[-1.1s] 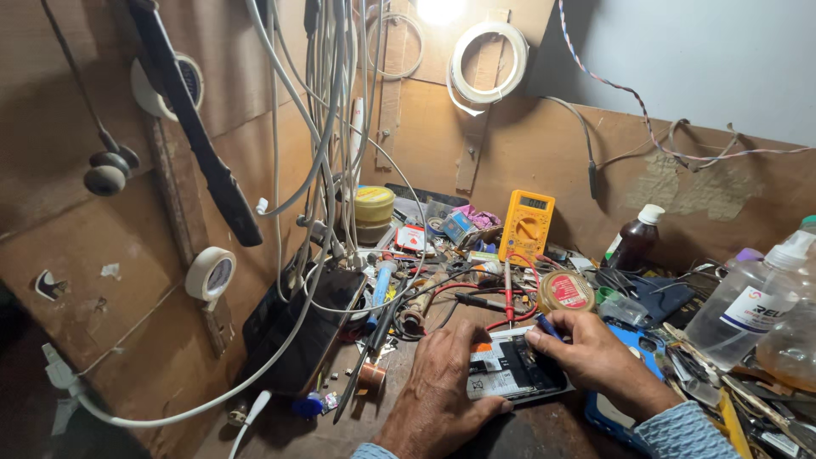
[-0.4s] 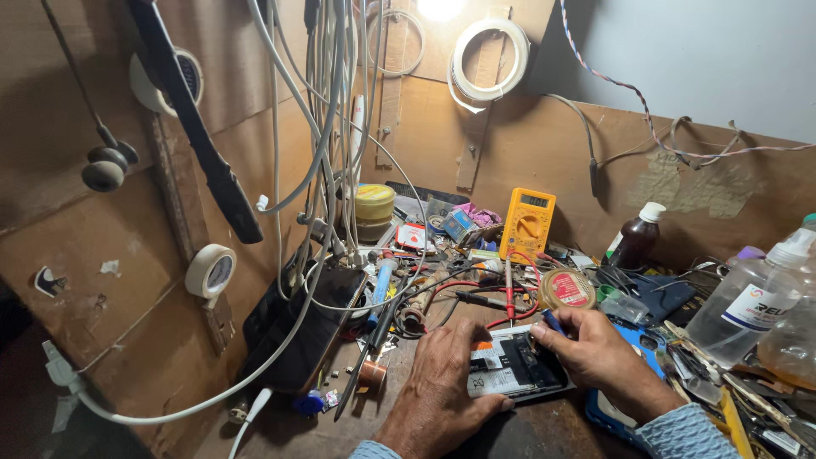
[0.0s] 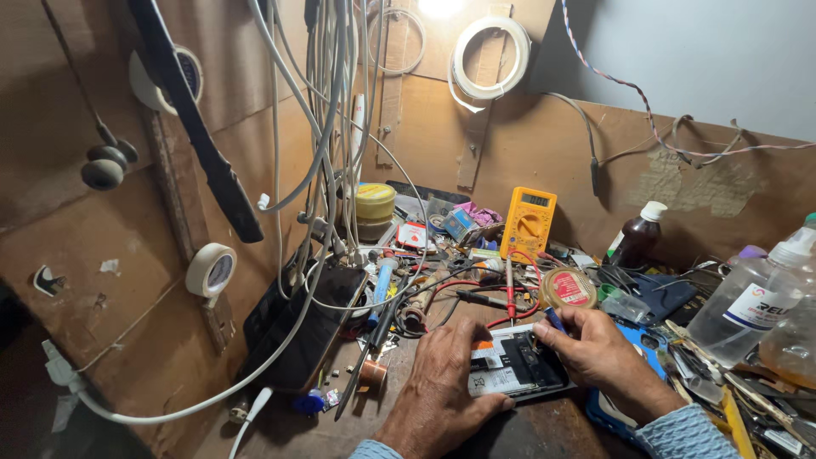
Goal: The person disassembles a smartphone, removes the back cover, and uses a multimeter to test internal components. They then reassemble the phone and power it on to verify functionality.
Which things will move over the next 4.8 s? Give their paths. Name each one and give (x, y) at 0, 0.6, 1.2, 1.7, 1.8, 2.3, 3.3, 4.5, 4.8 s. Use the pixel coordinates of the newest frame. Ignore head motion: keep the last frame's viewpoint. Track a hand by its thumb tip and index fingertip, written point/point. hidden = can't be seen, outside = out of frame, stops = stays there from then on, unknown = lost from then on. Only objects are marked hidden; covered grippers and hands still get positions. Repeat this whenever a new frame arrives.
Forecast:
blue precision screwdriver: (556, 321) (591, 294) (593, 273) (625, 280) (617, 290) (587, 315) (560, 318) (548, 316) (541, 304)
left hand: (503, 402)/(484, 341) (502, 403)/(481, 338) (499, 404)/(479, 336) (501, 404)/(479, 335) (499, 403)/(476, 335) (494, 399)/(470, 330) stops
right hand: (537, 328)/(536, 341) (572, 298)/(572, 310) (578, 278)/(584, 283) (614, 289)/(607, 284) (609, 294)/(599, 290) (580, 310)/(595, 288) (553, 315)/(577, 278) (539, 313)/(568, 273) (523, 316)/(550, 270)

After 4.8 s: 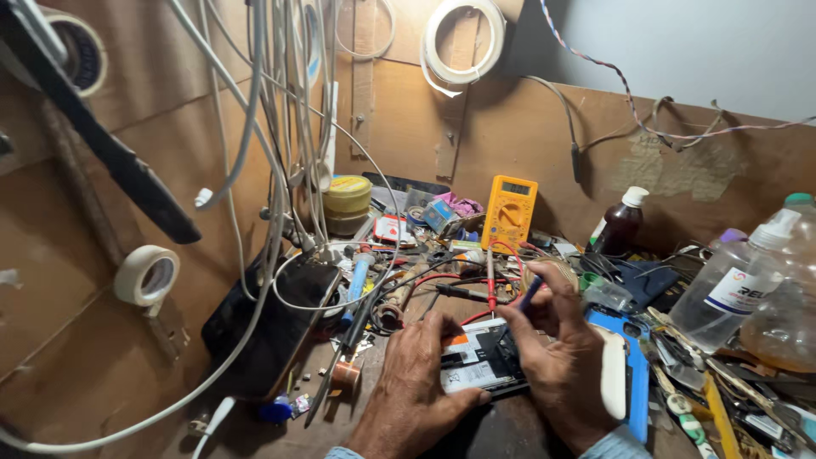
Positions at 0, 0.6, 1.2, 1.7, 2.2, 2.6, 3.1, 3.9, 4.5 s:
right hand: (508, 311)/(535, 263) (510, 313)/(536, 256) (500, 316)/(532, 258) (503, 320)/(536, 262) (501, 320)/(539, 262) (498, 321)/(533, 261) (504, 313)/(532, 258) (519, 289)/(531, 253) (513, 288)/(523, 250)

